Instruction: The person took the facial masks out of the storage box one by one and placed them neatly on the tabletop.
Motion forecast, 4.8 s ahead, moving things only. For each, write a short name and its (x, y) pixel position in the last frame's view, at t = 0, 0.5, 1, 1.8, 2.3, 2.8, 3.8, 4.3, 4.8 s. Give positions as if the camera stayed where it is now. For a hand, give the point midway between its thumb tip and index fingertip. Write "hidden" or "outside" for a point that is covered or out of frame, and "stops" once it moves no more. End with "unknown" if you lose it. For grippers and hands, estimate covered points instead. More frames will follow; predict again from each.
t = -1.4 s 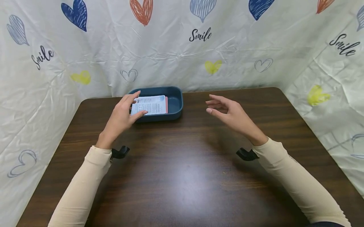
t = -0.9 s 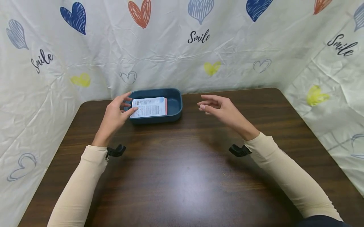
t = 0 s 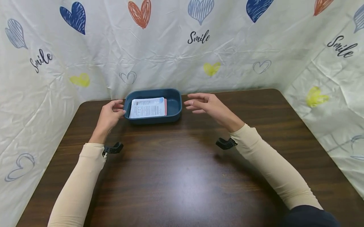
light blue facial mask packet: (148, 108) (148, 108) (148, 108) (148, 108) (148, 108) (144, 107) (144, 103) (155, 98) (173, 96)
right hand: (194, 99) (186, 94) (177, 91) (165, 93) (162, 97) (165, 95) (156, 98) (170, 92) (189, 89)

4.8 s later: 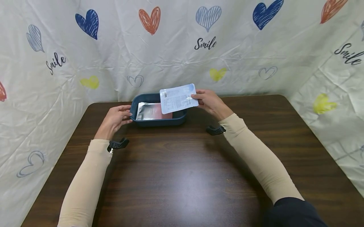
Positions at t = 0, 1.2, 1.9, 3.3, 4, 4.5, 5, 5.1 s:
light blue facial mask packet: (179, 99) (204, 98) (204, 105) (198, 110) stops
right hand: (195, 93) (223, 95) (224, 100) (225, 104) (218, 101) (208, 95) (198, 92) (196, 91)

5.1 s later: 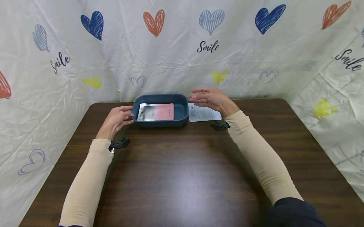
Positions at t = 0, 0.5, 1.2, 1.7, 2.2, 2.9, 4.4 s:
right hand: (198, 93) (189, 92) (181, 95) (175, 99) (170, 103) (173, 102) (170, 101)

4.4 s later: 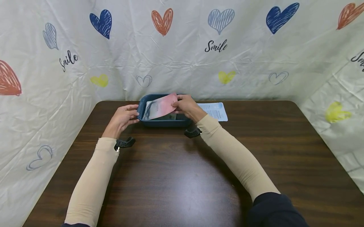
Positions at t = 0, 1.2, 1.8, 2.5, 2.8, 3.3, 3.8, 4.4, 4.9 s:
pink and silver facial mask packet: (160, 107) (180, 100) (195, 99) (217, 99) (226, 99) (236, 101) (242, 105) (247, 110) (247, 112)
right hand: (176, 101) (199, 92) (215, 91) (237, 93) (246, 93) (255, 95) (261, 98) (268, 101) (267, 103)

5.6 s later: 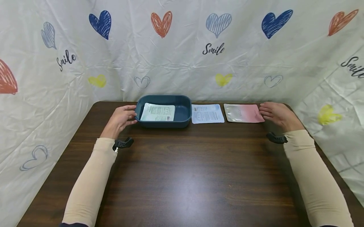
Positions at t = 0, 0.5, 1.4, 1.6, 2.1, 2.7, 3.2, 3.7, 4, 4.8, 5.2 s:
right hand: (268, 102) (257, 99) (220, 94) (211, 93) (196, 93) (183, 96) (175, 101) stops

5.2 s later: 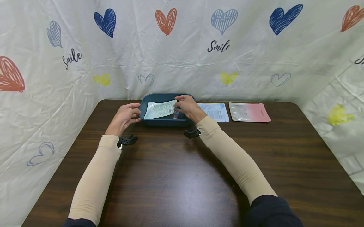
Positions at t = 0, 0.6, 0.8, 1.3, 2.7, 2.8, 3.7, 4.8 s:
pale green facial mask packet: (160, 110) (160, 109) (160, 108) (166, 105) (202, 113) (203, 114) (214, 124) (215, 136)
right hand: (179, 102) (175, 106) (176, 105) (182, 101) (222, 111) (224, 112) (235, 123) (235, 133)

